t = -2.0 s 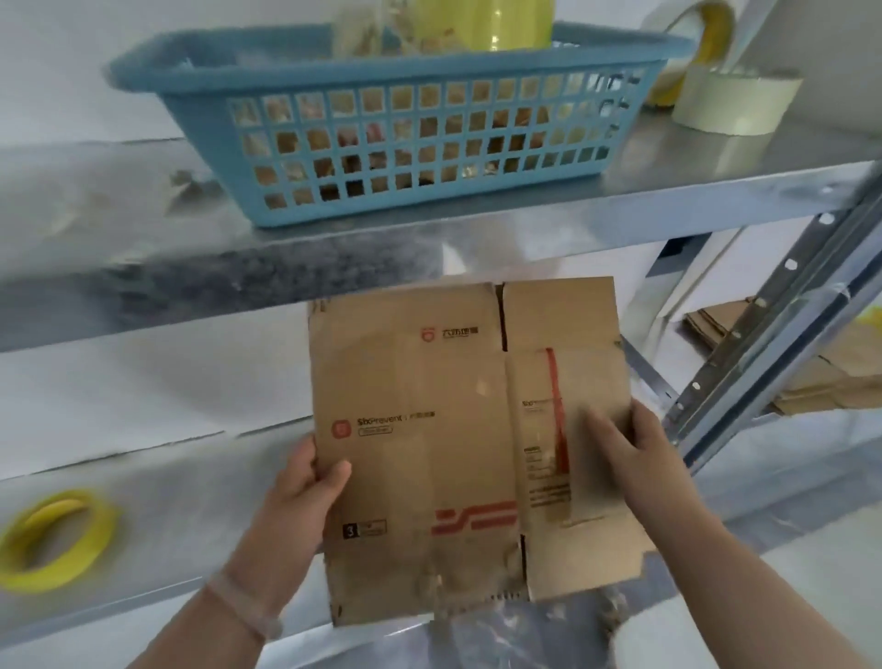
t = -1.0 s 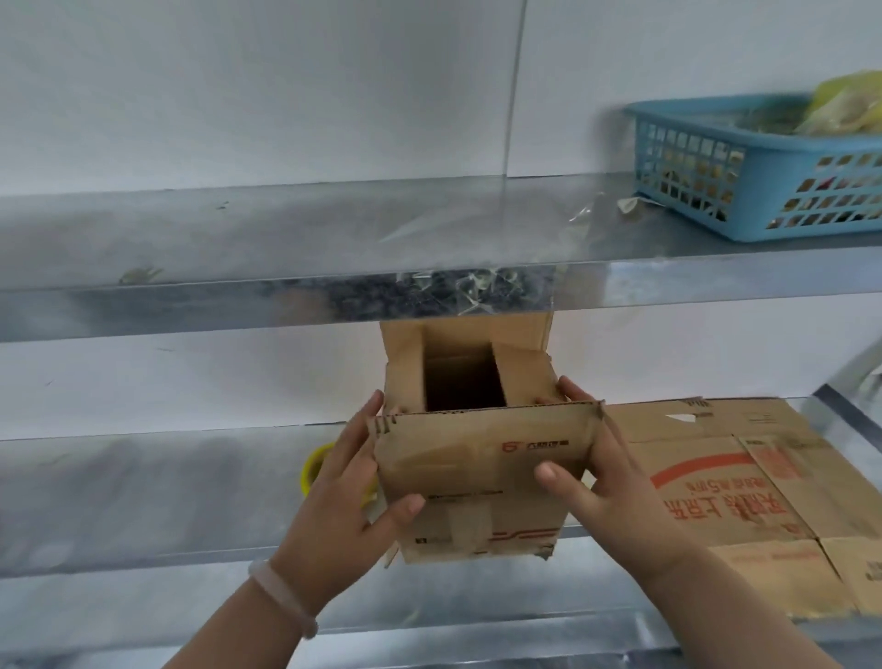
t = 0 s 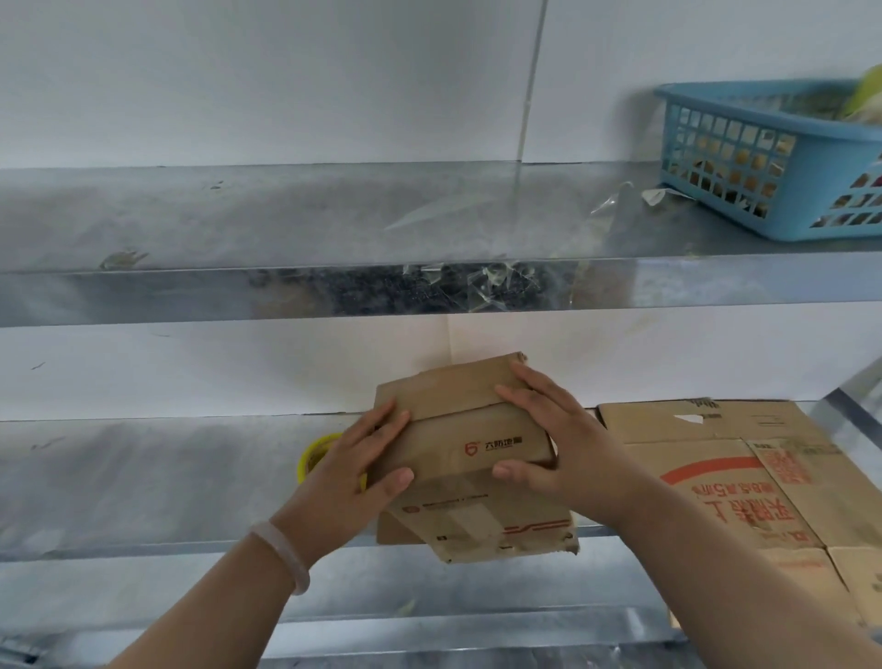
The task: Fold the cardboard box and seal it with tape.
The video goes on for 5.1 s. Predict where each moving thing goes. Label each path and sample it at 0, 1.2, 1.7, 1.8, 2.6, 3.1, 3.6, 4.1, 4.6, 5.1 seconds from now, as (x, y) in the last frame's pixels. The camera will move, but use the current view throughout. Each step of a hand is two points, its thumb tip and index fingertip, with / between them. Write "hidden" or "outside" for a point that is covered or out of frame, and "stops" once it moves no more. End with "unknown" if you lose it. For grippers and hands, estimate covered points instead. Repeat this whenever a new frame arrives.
small brown cardboard box: (471, 458) (444, 459) (442, 458) (441, 459) (443, 467) stops
yellow tape roll: (328, 463) (328, 463) (293, 470) (296, 461) (422, 398) (429, 401) (426, 403) (434, 387) (428, 388) (458, 394)
left hand: (410, 474)/(411, 412) (411, 446)/(412, 410) (273, 544)/(285, 509) (288, 507)/(287, 490) (442, 373)/(422, 396) (461, 375)/(435, 396) (476, 375)/(432, 395) (438, 371)/(438, 374) (448, 349)/(446, 355) (504, 372)/(481, 367)
right hand: (496, 469)/(495, 382) (462, 460)/(474, 394) (462, 463)/(474, 397) (463, 463)/(475, 396) (464, 397)/(457, 384) (463, 384)/(464, 399) (495, 360)/(489, 376) (492, 381)/(506, 384) (496, 383)/(511, 381) (587, 365)/(603, 367)

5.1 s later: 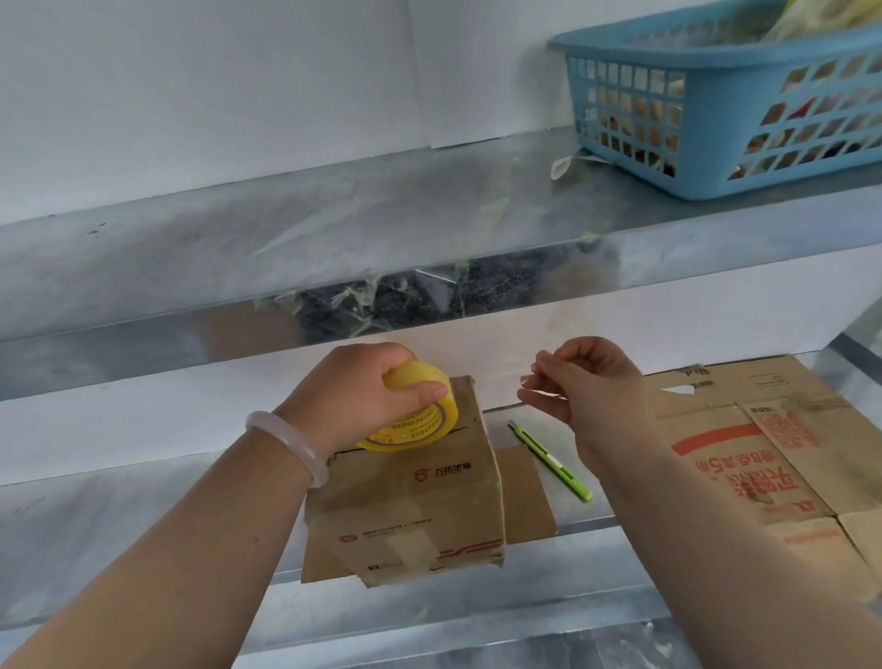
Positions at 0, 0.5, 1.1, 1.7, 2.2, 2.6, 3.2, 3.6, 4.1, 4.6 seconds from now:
small brown cardboard box: (411, 486) (411, 486) (411, 486) (422, 488) (407, 491) (398, 484) (394, 480) (393, 478) (397, 475) (401, 476)
yellow tape roll: (408, 408) (443, 409) (444, 414) (441, 414) (432, 409) (368, 410) (254, 434) (213, 452) (247, 488) (258, 501)
left hand: (441, 383)/(421, 379) (473, 394)/(460, 373) (475, 398)/(459, 373) (476, 398)/(458, 376) (467, 400)/(457, 370) (398, 408)/(381, 375) (288, 414)/(288, 399) (251, 432)/(254, 425) (291, 452)/(286, 460) (309, 454)/(299, 469)
right hand: (538, 360)/(553, 360) (498, 434)/(514, 440) (478, 443)/(498, 449) (462, 455)/(475, 393) (419, 481)/(476, 353) (421, 481)/(457, 363) (422, 476)/(432, 395) (419, 477)/(430, 396) (416, 473)/(434, 397) (410, 468)/(413, 432)

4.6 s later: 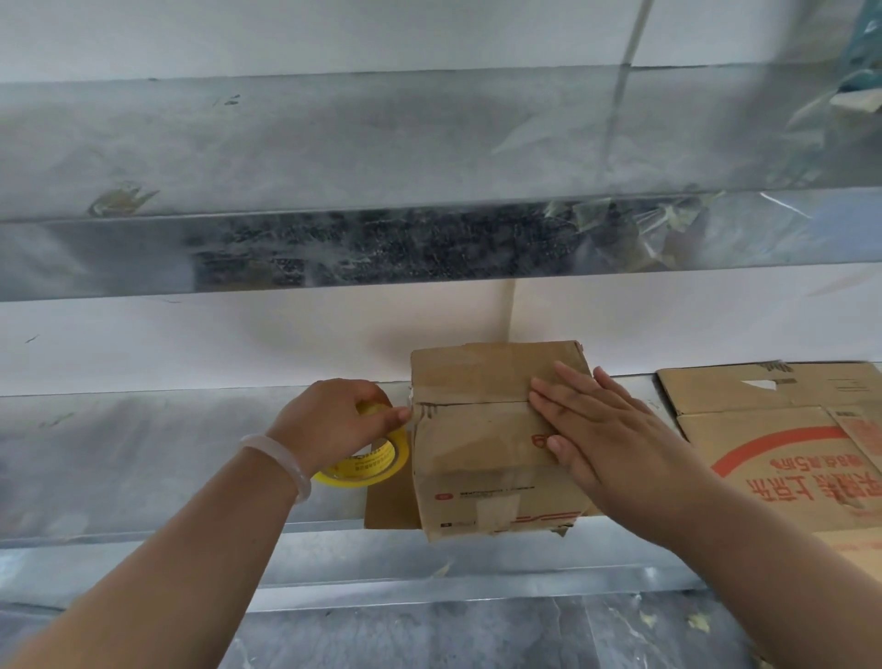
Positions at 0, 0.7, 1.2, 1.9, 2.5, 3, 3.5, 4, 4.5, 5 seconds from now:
small brown cardboard box: (499, 437) (512, 434) stops
yellow tape roll: (361, 447) (376, 460) (364, 464) (402, 463) (390, 473) (356, 474) (355, 472) stops
green utility knife: (648, 450) (648, 450) (648, 450) (648, 450) (644, 410) (397, 501) (398, 469) (396, 463) (385, 479) (394, 473)
left hand: (407, 403)/(389, 418) (421, 411)/(405, 425) (396, 438)/(399, 414) (412, 442)/(427, 437) (404, 449)/(417, 440) (399, 447)/(399, 450) (396, 447)/(398, 444) (390, 438)/(387, 442) (387, 441)/(383, 438) (389, 437)/(389, 433)
right hand: (547, 432)/(529, 394) (444, 468)/(445, 383) (440, 471)/(446, 378) (475, 437)/(460, 368) (651, 444)/(647, 441) (415, 526)/(393, 472) (421, 560)/(404, 471) (421, 547)/(404, 466) (426, 514)/(422, 454) (425, 564)/(422, 472)

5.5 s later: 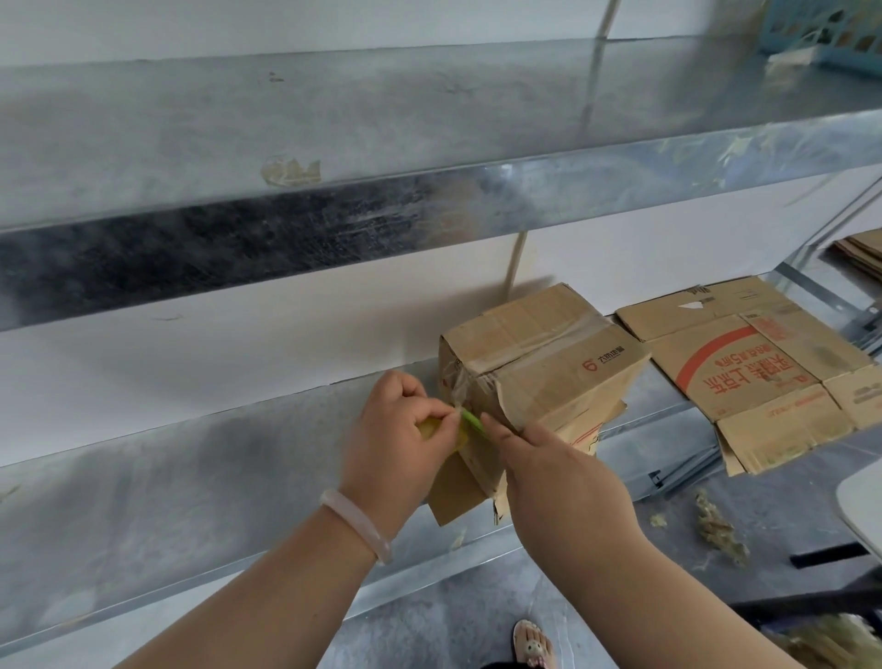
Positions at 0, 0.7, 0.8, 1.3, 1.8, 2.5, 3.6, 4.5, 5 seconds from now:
small brown cardboard box: (537, 386) (537, 386) (537, 386) (559, 377) (551, 381) (550, 386) (540, 389) (580, 394) (633, 426)
yellow tape roll: (438, 432) (347, 431) (349, 433) (358, 443) stops
green utility knife: (481, 426) (695, 353) (660, 353) (627, 372) stops
left hand: (456, 410)/(450, 410) (385, 461)/(383, 468) (388, 469)/(391, 472) (498, 351)/(448, 325) (523, 348)/(470, 313) (569, 345)/(501, 331) (472, 361)/(467, 346) (561, 381)/(512, 343) (637, 436)/(557, 334)
right hand: (509, 454)/(481, 390) (694, 391)/(692, 359) (677, 389)/(664, 356) (646, 298)/(629, 266) (597, 360)/(547, 315) (592, 332)/(578, 295) (628, 314)/(594, 313) (653, 349)/(627, 311) (694, 358)/(702, 314)

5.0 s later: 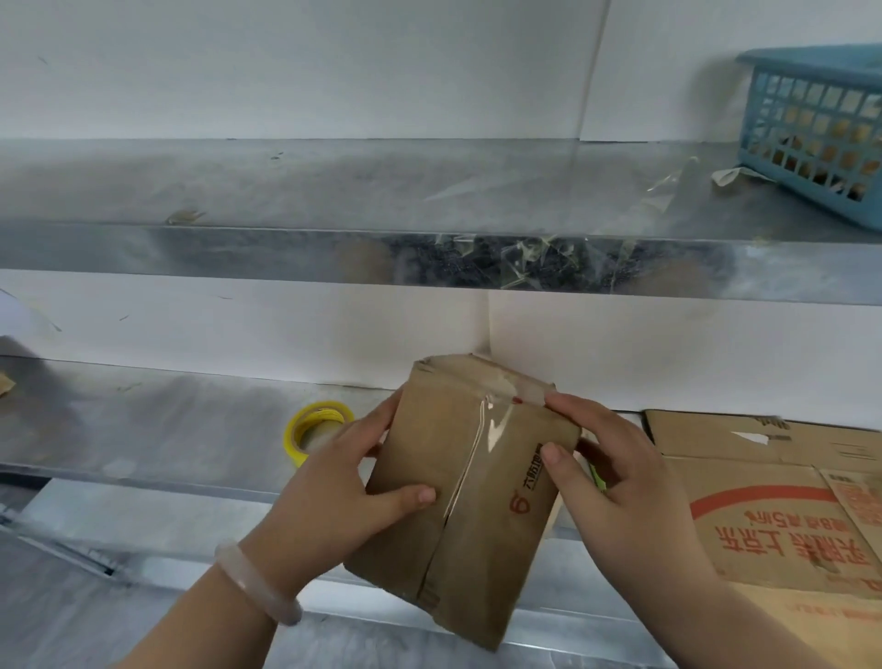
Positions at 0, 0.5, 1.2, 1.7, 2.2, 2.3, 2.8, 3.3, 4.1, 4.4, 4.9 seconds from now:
small brown cardboard box: (466, 494) (460, 465) (455, 430) stops
yellow tape roll: (320, 435) (320, 435) (320, 435) (320, 435) (319, 436) (321, 436) (317, 403) (325, 407) (299, 441) (292, 453) (326, 470)
left hand: (436, 495)/(414, 381) (428, 498)/(381, 402) (411, 521)/(378, 455) (413, 505)/(402, 447) (310, 488)/(315, 458) (305, 497)/(317, 463) (315, 427)/(322, 415) (322, 418)/(335, 405) (264, 417)/(276, 443) (280, 445)/(271, 454) (354, 480)/(314, 470)
right hand: (543, 451)/(540, 406) (540, 474)/(531, 425) (504, 512)/(507, 451) (499, 512)/(488, 463) (475, 518)/(459, 464) (460, 523)/(457, 465) (348, 436)/(369, 392) (364, 404)/(354, 418) (413, 422)/(421, 433) (458, 438)/(468, 452) (535, 503)/(539, 516)

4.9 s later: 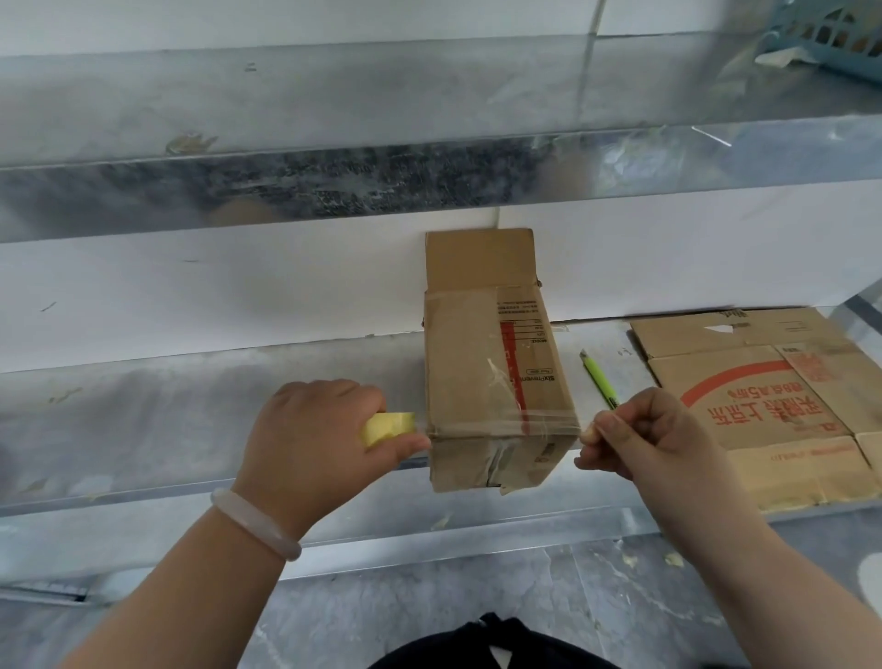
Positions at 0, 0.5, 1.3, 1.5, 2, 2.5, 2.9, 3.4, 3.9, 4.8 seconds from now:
yellow tape roll: (382, 430) (402, 430) (406, 428) (406, 428) (394, 433) (385, 439) (378, 448) (368, 449) (393, 436) (361, 466)
green utility knife: (601, 382) (601, 382) (601, 382) (601, 382) (601, 382) (601, 382) (601, 382) (601, 382) (601, 382) (457, 475)
left hand: (424, 432)/(368, 433) (438, 435)/(379, 437) (439, 428)/(386, 434) (439, 429)/(384, 436) (437, 439)/(403, 417) (414, 447)/(393, 419) (412, 454)/(408, 421) (402, 450)/(401, 405) (408, 430)/(416, 436) (400, 441)/(410, 440)
right hand: (602, 416)/(609, 427) (589, 423)/(593, 437) (589, 388)/(575, 362) (497, 436)/(475, 407) (475, 432)/(455, 405) (480, 433)/(462, 407) (478, 432)/(462, 406) (477, 431)/(461, 405) (595, 328)/(572, 313) (452, 527)/(424, 462)

